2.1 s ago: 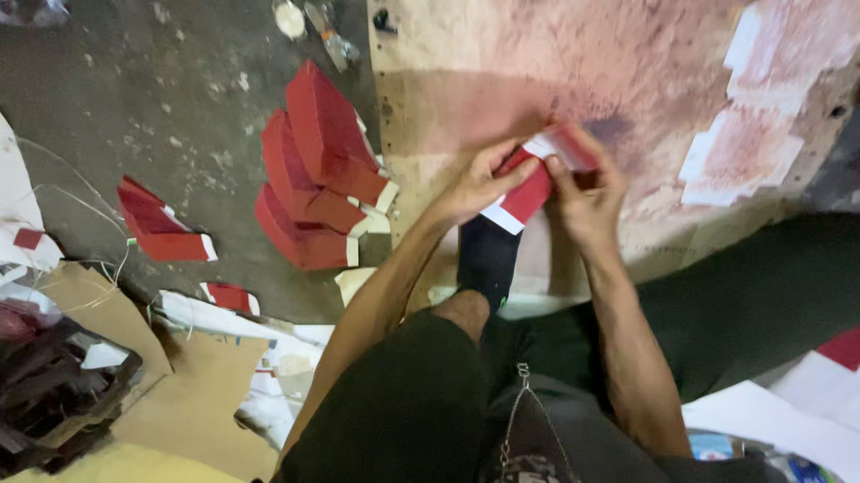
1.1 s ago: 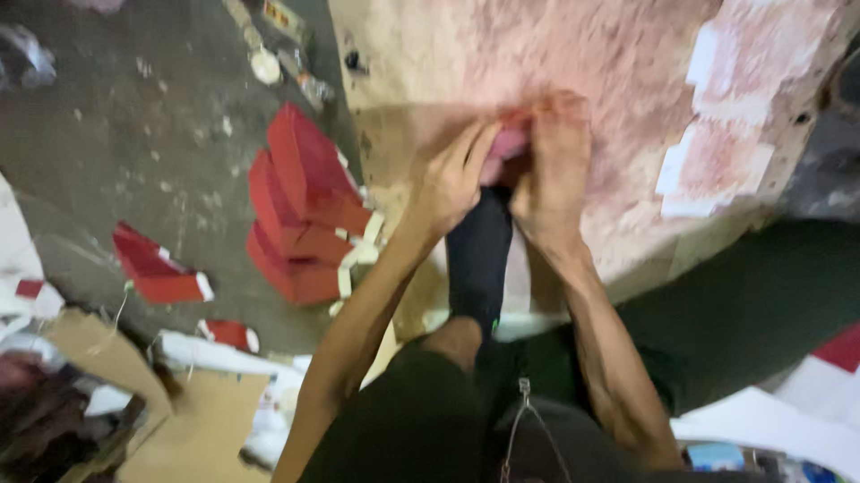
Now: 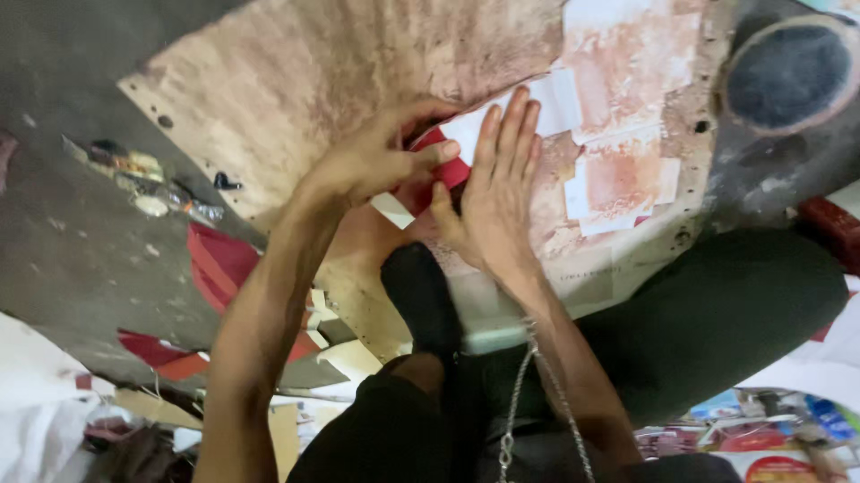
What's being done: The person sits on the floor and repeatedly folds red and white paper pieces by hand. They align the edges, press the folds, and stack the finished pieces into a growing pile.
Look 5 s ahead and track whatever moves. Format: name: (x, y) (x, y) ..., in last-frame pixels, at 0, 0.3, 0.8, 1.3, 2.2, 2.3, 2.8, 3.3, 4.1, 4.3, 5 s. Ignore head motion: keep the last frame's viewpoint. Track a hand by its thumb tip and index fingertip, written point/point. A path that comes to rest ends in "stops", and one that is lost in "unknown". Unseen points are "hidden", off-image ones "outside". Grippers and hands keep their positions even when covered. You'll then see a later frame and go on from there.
stack of red and white paper pieces: (470, 141) (477, 142) (471, 156) (465, 147) (473, 154) (473, 147) (474, 152) (483, 154) (475, 153) (469, 139) (479, 167)
left hand: (456, 162)/(462, 131) (442, 158)/(405, 133) (439, 207)/(459, 165) (436, 196)/(464, 165) (451, 200)/(458, 161) (436, 200)/(459, 152) (446, 198)/(448, 158) (426, 183)/(405, 151) (421, 169)/(404, 141) (440, 199)/(458, 166) (448, 193)/(460, 165)
right hand: (443, 192)/(506, 117) (455, 173)/(521, 113) (504, 168)/(563, 118) (470, 164)/(546, 122) (485, 178)/(493, 166) (485, 175)/(493, 166) (483, 175)/(489, 167) (472, 171)/(496, 162) (471, 178)/(494, 165) (468, 178)/(495, 157) (481, 168)/(526, 124)

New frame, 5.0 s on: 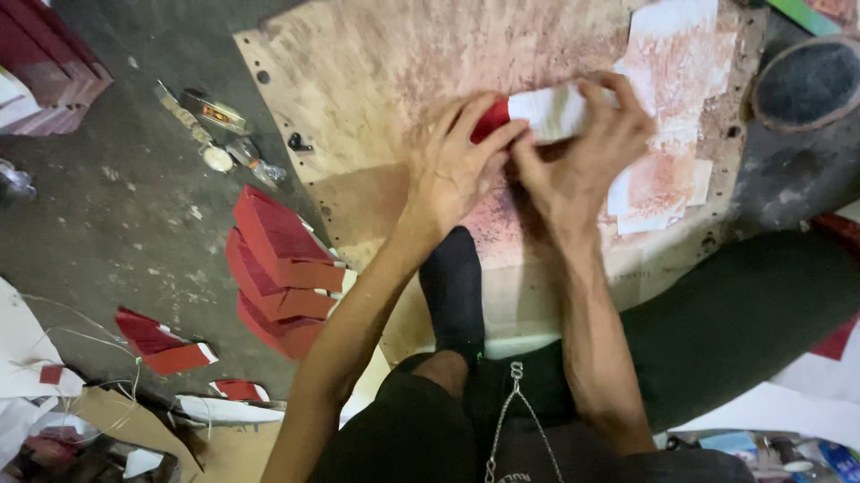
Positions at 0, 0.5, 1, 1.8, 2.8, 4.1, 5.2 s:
round black pressing tool with wooden handle: (806, 83) (806, 83) (806, 83) (806, 83) (806, 83) hidden (643, 103)
left hand: (499, 143)/(520, 108) (493, 140)/(524, 101) (506, 146)/(522, 112) (504, 154)/(557, 104) (504, 150)/(556, 102) (496, 144)/(517, 91) (518, 146)/(498, 79)
right hand: (533, 119)/(588, 69) (521, 126)/(580, 76) (541, 130)/(559, 123) (598, 96)/(618, 90) (732, 109)/(772, 78) unknown

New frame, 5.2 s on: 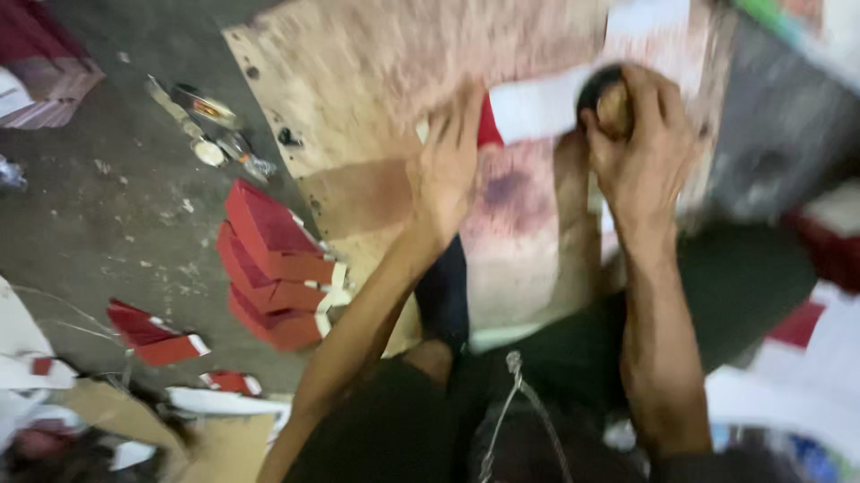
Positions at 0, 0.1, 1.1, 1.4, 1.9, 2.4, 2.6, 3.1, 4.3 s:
stack of red and white paper pieces: (517, 111) (525, 116) (506, 108) (505, 113) (496, 88) (506, 93) (501, 89) (526, 108) (560, 75)
stack of red and white paper pieces: hidden hidden hidden hidden hidden hidden hidden (509, 102) (361, 86)
round black pressing tool with wooden handle: (611, 103) (632, 78) (619, 145) (596, 127) (602, 41) (568, 108) (535, 104) (696, 46) (696, 46)
left hand: (499, 148)/(476, 84) (501, 149)/(483, 78) (473, 150)/(527, 109) (474, 150)/(526, 109) (472, 142)/(520, 100) (497, 138)/(468, 84) (498, 136)/(485, 109) (480, 128)/(492, 85) (512, 87)/(529, 41)
right hand: (598, 116)/(629, 72) (607, 98)/(636, 46) (604, 131)/(632, 90) (586, 116)/(614, 74) (580, 75)/(622, 39) (547, 119)/(588, 86) (542, 123)/(588, 88) (550, 132)/(637, 57) (592, 172)/(622, 138)

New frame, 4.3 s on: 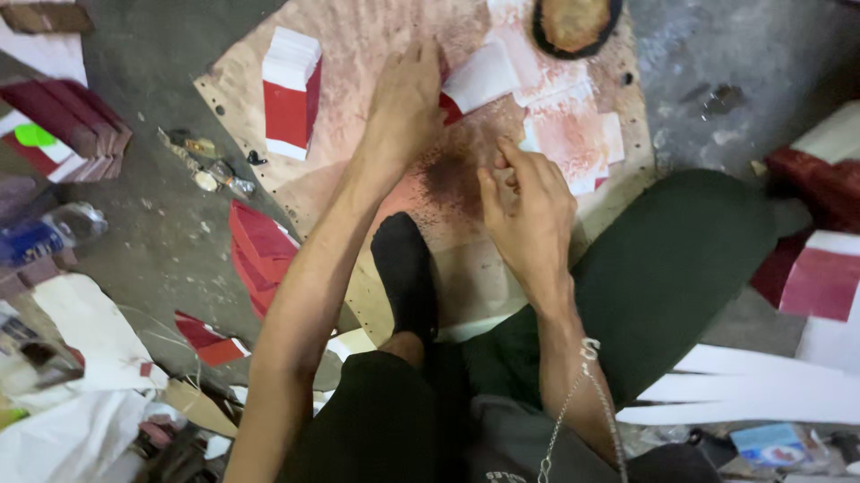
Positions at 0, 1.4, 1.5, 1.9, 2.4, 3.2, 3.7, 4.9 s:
stack of red and white paper pieces: (473, 81) (429, 198) (419, 206) (417, 227) (412, 220) (412, 223) (415, 213) (405, 222)
left hand: (433, 101)/(432, 57) (407, 206)/(412, 176) (398, 214)/(408, 186) (393, 248)/(401, 216) (413, 249)/(399, 214) (417, 253)/(398, 216) (420, 254)/(401, 218) (423, 258)/(399, 223)
right hand: (488, 173)/(503, 137) (445, 224)/(452, 222) (463, 239)/(463, 234) (435, 176)/(443, 157) (440, 190)/(448, 172) (431, 194)/(440, 178) (431, 204)/(439, 181) (422, 209)/(428, 191)

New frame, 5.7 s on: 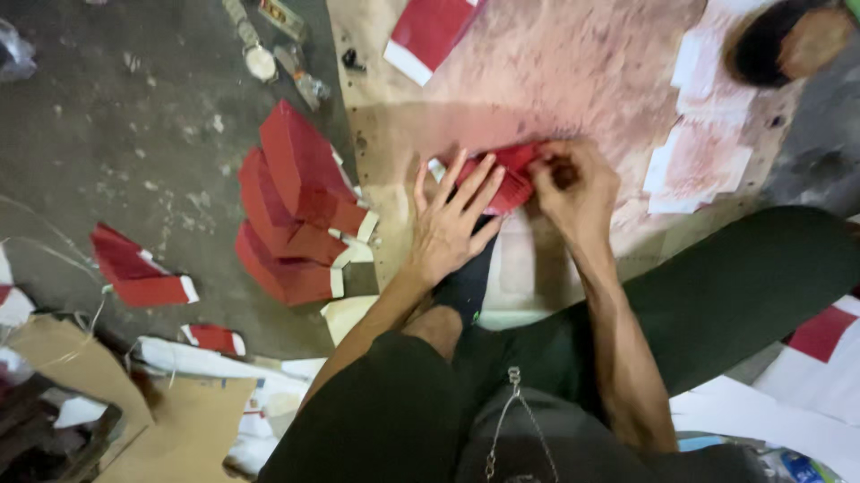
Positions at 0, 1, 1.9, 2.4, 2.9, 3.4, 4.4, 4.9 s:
stack of red and white paper pieces: (500, 176) (503, 153) (506, 148) (499, 151) (498, 146) (502, 153) (493, 165) (495, 140)
left hand: (500, 210)/(501, 160) (496, 208)/(495, 159) (500, 204)/(492, 153) (488, 196)/(488, 151) (487, 197)/(485, 152) (495, 199)/(487, 151) (497, 201)/(484, 150) (497, 196)/(482, 144)
right hand: (531, 148)/(547, 132) (524, 154)/(542, 128) (531, 150)/(547, 130) (523, 144)/(552, 100) (516, 149)/(541, 117) (520, 149)/(540, 114) (515, 143)/(535, 113) (510, 139)/(530, 101)

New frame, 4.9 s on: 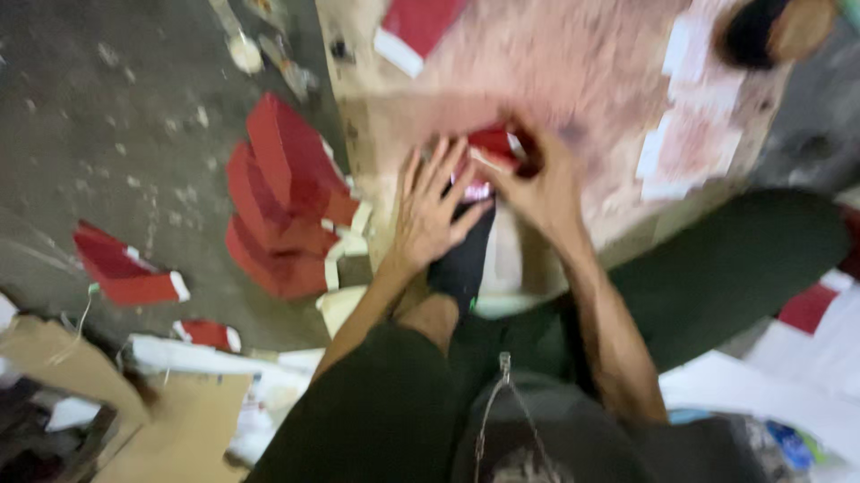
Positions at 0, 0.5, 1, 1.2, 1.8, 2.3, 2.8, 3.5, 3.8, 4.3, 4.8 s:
stack of red and white paper pieces: (484, 157) (480, 144) (480, 151) (479, 148) (474, 175) (472, 178) (468, 173) (475, 175) (469, 169) (470, 157) (469, 164)
left hand: (486, 210)/(471, 161) (485, 209)/(469, 163) (482, 208)/(462, 159) (481, 208)/(464, 161) (479, 211)/(461, 162) (480, 214)/(461, 166) (479, 211)/(458, 164) (478, 210)/(456, 165) (477, 208)/(455, 164) (477, 208)/(452, 165) (469, 206)/(449, 165)
right hand: (498, 156)/(516, 121) (493, 159)/(516, 122) (495, 159)/(514, 125) (493, 155)/(519, 116) (498, 155)/(513, 124) (492, 163)/(509, 130) (488, 157)/(505, 126) (489, 157)/(508, 125) (489, 157)/(503, 128) (475, 169)/(489, 149) (474, 166)/(495, 133)

